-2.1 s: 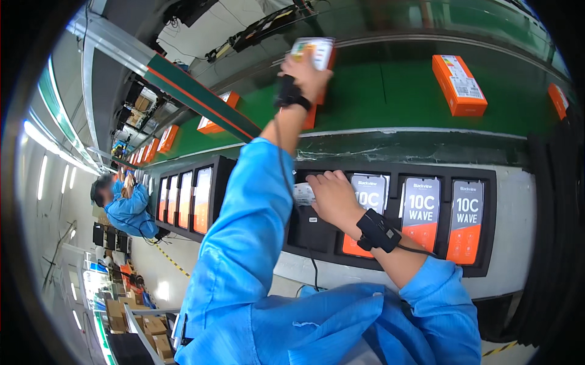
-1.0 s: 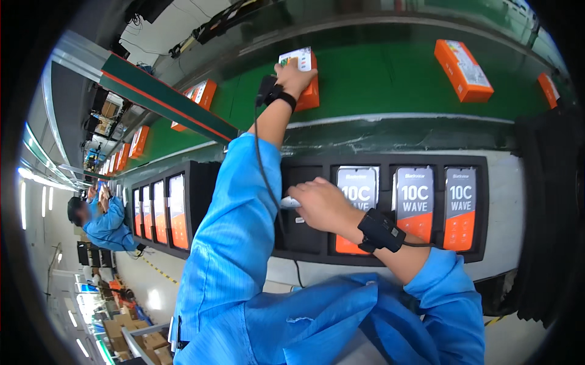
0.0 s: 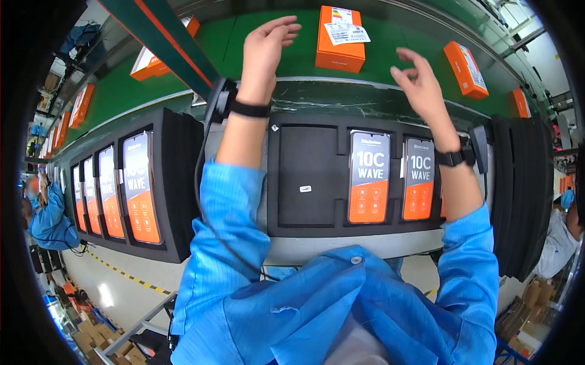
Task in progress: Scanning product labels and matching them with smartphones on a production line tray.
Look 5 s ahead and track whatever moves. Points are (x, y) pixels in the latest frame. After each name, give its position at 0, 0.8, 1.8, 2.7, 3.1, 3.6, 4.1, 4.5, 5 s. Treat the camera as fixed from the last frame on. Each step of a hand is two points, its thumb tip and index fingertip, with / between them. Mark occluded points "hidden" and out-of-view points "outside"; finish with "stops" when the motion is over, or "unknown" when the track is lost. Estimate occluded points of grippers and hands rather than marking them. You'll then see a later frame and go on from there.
orange phone box: (174, 44) (174, 44) (174, 44) (174, 44) (174, 44) (267, 16) (293, 17) (222, 18) (246, 22)
10C Wave smartphone: (368, 177) (374, 180) outside (149, 30) (200, 31) (214, 26) (214, 26) hidden hidden
white barcode label: hidden (352, 147) (354, 161) (346, 172) (353, 159) (349, 159) (345, 160) (337, 161) (345, 162)
left hand: (289, 32)/(298, 24) (356, 165)/(361, 171) outside (162, 29)/(156, 32) (185, 20)/(177, 25) (258, 31)/(241, 15) (273, 30)/(266, 5) (214, 20)/(208, 2) (236, 20)/(229, 12)
right hand: (395, 71)/(403, 51) (415, 101)/(407, 95) (367, 169)/(369, 148) (367, 165)/(365, 152) (368, 163)/(359, 143) (362, 172)/(358, 136) (358, 172)/(356, 139) (351, 171)/(350, 139) (361, 166)/(355, 143)

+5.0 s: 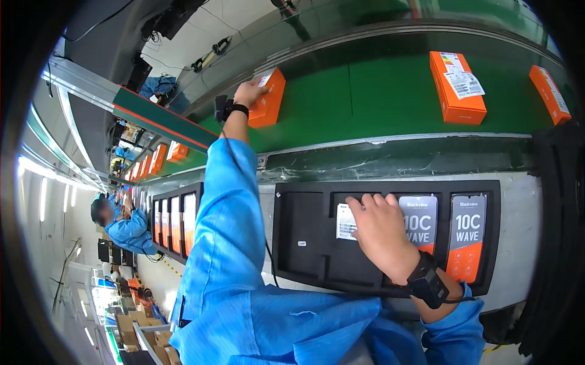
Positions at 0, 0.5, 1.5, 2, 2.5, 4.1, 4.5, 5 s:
orange phone box: (265, 97) (275, 96) (348, 91) stops
10C Wave smartphone: (419, 230) (419, 230) (419, 230) (419, 230) (414, 238) (351, 156) (357, 148) (355, 144)
white barcode label: (346, 222) (346, 221) (318, 101) (349, 97) stops
white barcode label: hidden hidden (386, 225) (386, 225) (386, 225) (398, 227) (405, 215) (382, 166)
left hand: (265, 91)/(259, 84) (281, 95)/(267, 82) (295, 131)/(292, 118) (302, 130)/(304, 121) (358, 249)/(381, 233) (310, 157)/(327, 150) stops
right hand: (361, 226)/(354, 204) (364, 223)/(356, 203) (334, 95)/(334, 83) (338, 78)/(338, 54) (453, 276)/(461, 263) (420, 240)/(418, 212) (425, 211)/(427, 201) (398, 169)/(398, 167)

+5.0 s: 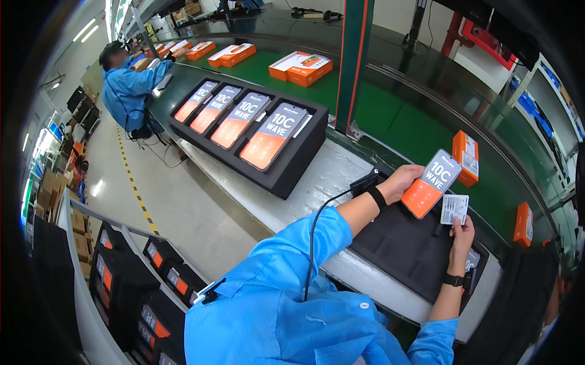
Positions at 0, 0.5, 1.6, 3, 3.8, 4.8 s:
orange phone box: (311, 70) (311, 70) (311, 70) (311, 70) (355, 89) (344, 86)
10C Wave smartphone: (431, 183) (338, 188) (301, 62) (339, 77) (339, 77) hidden
white barcode label: (454, 209) (448, 216) (441, 237) (418, 217) (410, 210) (399, 211)
left hand: (425, 171)/(434, 176) (306, 169)/(327, 165) (280, 68)/(278, 70) (292, 91)/(284, 97) (357, 100)/(350, 83) (340, 86)/(334, 77)
right hand: (456, 217)/(455, 216) (453, 222)/(450, 223) (447, 242)/(448, 240) (428, 223)/(428, 224) (424, 218)/(424, 216) (420, 218)/(420, 215)

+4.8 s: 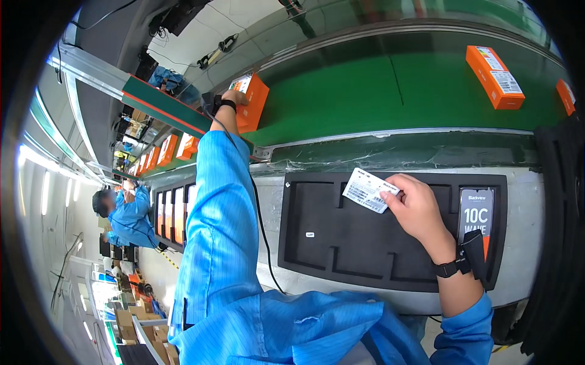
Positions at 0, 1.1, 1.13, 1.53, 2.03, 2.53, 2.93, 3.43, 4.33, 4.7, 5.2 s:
orange phone box: (250, 100) (290, 85) (283, 88) (326, 82) stops
10C Wave smartphone: (475, 224) (475, 224) (475, 224) (475, 224) (475, 224) (475, 224) (475, 224) (468, 220) (373, 178) (373, 179) (369, 172)
white barcode label: (370, 190) (392, 193) (387, 193) (415, 168) (445, 131) (350, 78) (333, 85) stops
white barcode label: hidden hidden hidden hidden hidden hidden hidden hidden (450, 201) (458, 214) (474, 202)
left hand: (248, 103)/(239, 100) (293, 92)/(282, 81) (289, 86)/(287, 84) (280, 85)/(279, 81) (310, 93)/(307, 91) (300, 97)/(305, 94) (277, 94)/(282, 87) (415, 240)/(428, 232) (348, 171)/(376, 169) (351, 168)/(377, 166) (351, 163)/(372, 162)
right hand: (387, 193)/(388, 186) (397, 203)/(400, 196) (395, 203)/(398, 198) (413, 180)/(413, 173) (437, 133)/(442, 106) (333, 76)/(331, 65) (415, 91)/(415, 68) (455, 240)/(491, 222) (452, 217)/(460, 189) (454, 231)/(465, 204) (476, 203)/(485, 185)

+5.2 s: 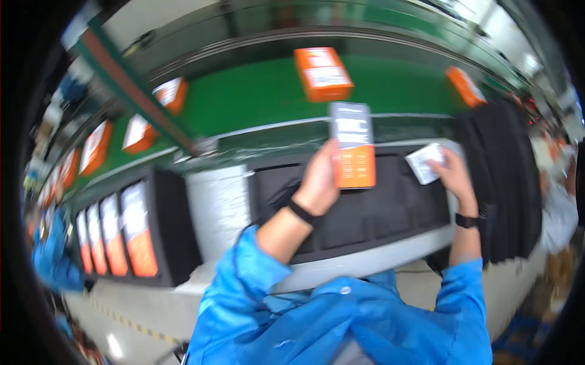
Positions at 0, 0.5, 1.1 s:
10C Wave smartphone: (352, 145) (234, 59) (208, 76)
white barcode label: (425, 163) (368, 132) (362, 137)
left hand: (332, 140)/(350, 138) (220, 59)/(235, 54) (196, 75)/(201, 67)
right hand: (429, 162)/(430, 151) (373, 125)/(370, 121) (365, 131)/(362, 131)

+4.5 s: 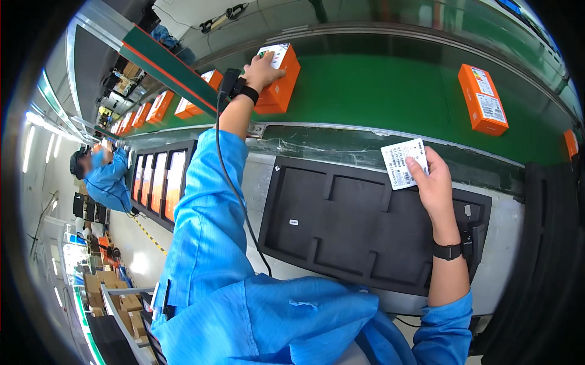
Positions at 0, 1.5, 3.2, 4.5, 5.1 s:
orange phone box: (277, 78) (289, 81) (282, 123) stops
white barcode label: (404, 163) (303, 77) (280, 112) stops
stack of foam trays with phones: hidden hidden (119, 361) (128, 357) (129, 346)
left hand: (285, 75)/(273, 54) (304, 73)/(295, 69) (313, 251)/(311, 244) outside outside
right hand: (409, 159)/(408, 159) (378, 73)/(378, 66) (460, 247)/(496, 199) (109, 314)/(121, 313) (111, 301)/(121, 312)

